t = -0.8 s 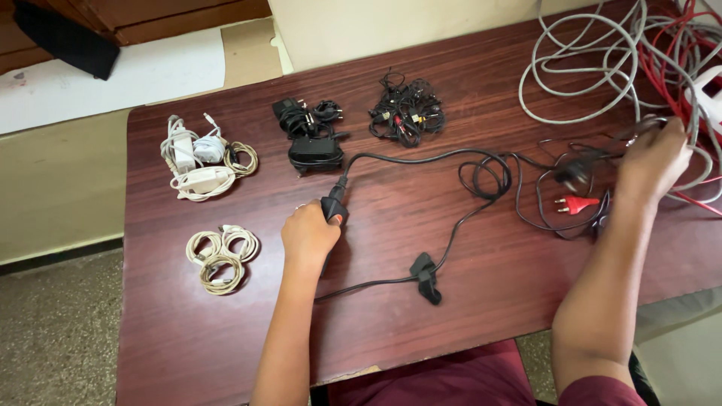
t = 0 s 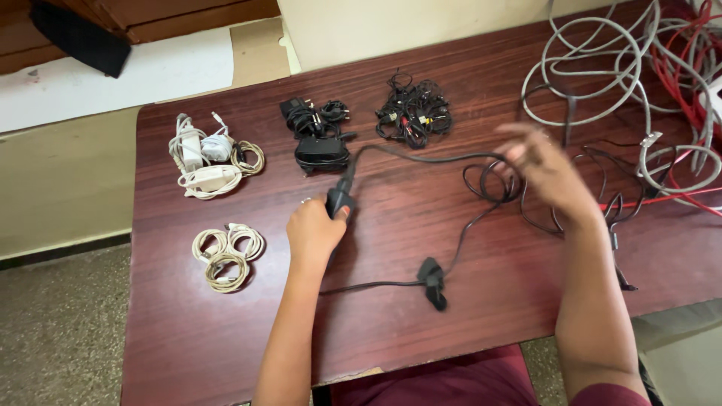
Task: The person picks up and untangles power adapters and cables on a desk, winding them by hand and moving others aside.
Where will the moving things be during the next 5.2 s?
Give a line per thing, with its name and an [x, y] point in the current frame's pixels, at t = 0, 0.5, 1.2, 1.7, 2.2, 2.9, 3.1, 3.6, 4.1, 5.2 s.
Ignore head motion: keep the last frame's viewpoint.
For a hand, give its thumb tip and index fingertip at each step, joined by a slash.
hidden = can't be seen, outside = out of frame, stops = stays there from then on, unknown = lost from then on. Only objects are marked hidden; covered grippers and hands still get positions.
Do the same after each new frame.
black laptop power adapter with cords: [337, 214] [325, 199] [321, 204] [354, 217] [379, 232] [390, 242] [391, 244] [387, 228] [378, 220] [356, 207]
left hand: [346, 209]/[329, 209] [328, 180]/[310, 163] [320, 180]/[306, 168] [351, 190]/[356, 181] [387, 210]/[387, 197] [405, 228]/[405, 212] [406, 231]/[408, 213] [406, 231]/[396, 203] [389, 209]/[377, 184] [330, 184]/[345, 181]
right hand: [510, 151]/[501, 134] [572, 129]/[567, 128] [547, 158]/[543, 138] [552, 151]/[541, 139] [439, 200]/[423, 189] [443, 198]/[421, 181] [444, 198]/[424, 185] [434, 208]/[423, 187] [468, 190]/[474, 180] [427, 300]/[400, 279]

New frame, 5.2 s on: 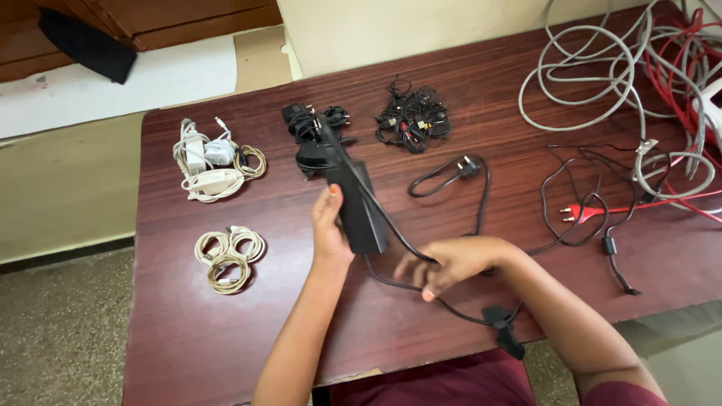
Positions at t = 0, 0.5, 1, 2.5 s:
black laptop power adapter with cords: [359, 210] [314, 201] [326, 219] [375, 211]
left hand: [333, 186]/[348, 184] [294, 176]/[306, 172] [327, 191]/[333, 192] [391, 198]/[389, 173]
right hand: [428, 303]/[401, 282] [470, 234]/[453, 218] [457, 183]/[455, 165] [422, 207]/[431, 192]

